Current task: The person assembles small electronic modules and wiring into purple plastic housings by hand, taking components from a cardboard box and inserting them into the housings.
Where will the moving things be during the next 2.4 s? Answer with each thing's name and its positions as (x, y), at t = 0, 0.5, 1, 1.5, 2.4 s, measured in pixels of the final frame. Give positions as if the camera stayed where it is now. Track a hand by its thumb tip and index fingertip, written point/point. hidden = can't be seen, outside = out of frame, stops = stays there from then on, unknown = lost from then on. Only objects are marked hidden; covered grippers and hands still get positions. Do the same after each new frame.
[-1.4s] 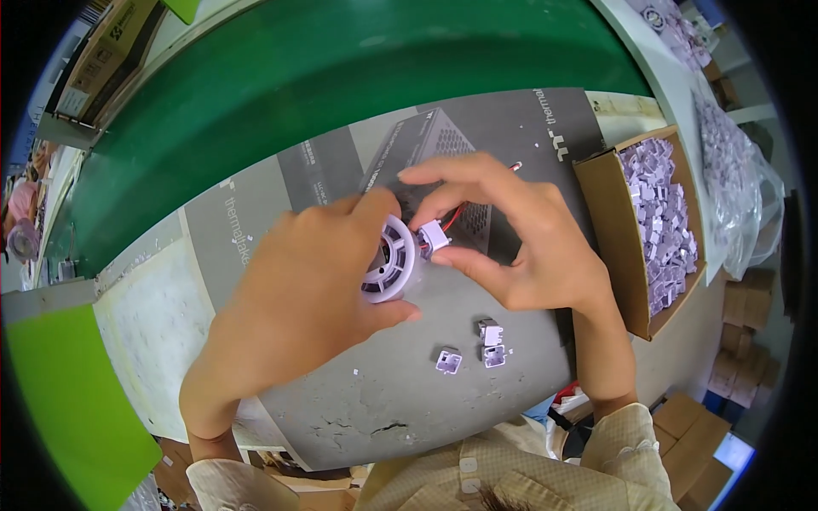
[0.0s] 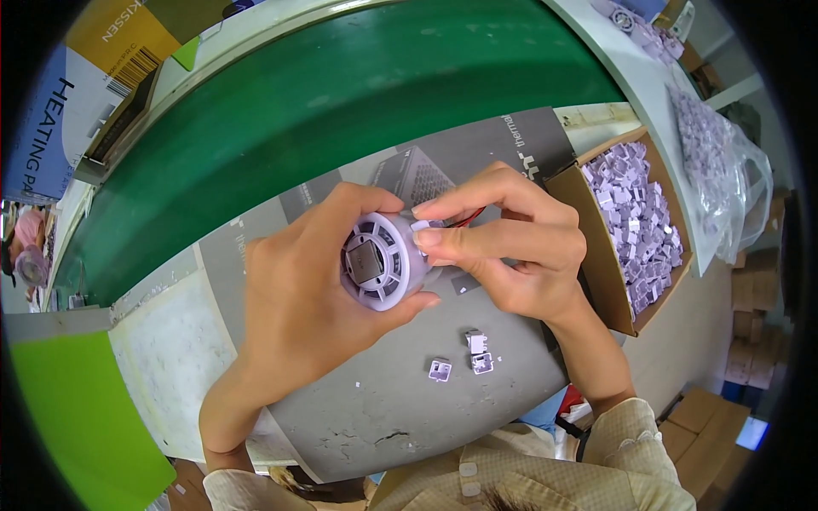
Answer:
round purple housing with wires: (381, 261) (375, 244) (378, 229) (172, 188) (110, 238)
small purple plastic cover: (422, 235) (428, 228) (410, 217) hidden hidden
left hand: (418, 294)/(384, 212) (419, 276)/(401, 195) (381, 258)/(375, 179) (171, 208)/(159, 166) (435, 336)/(422, 279)
right hand: (449, 246)/(420, 242) (433, 246)/(422, 194) (432, 241)/(411, 185) (511, 245)/(523, 173) (559, 330)/(509, 216)

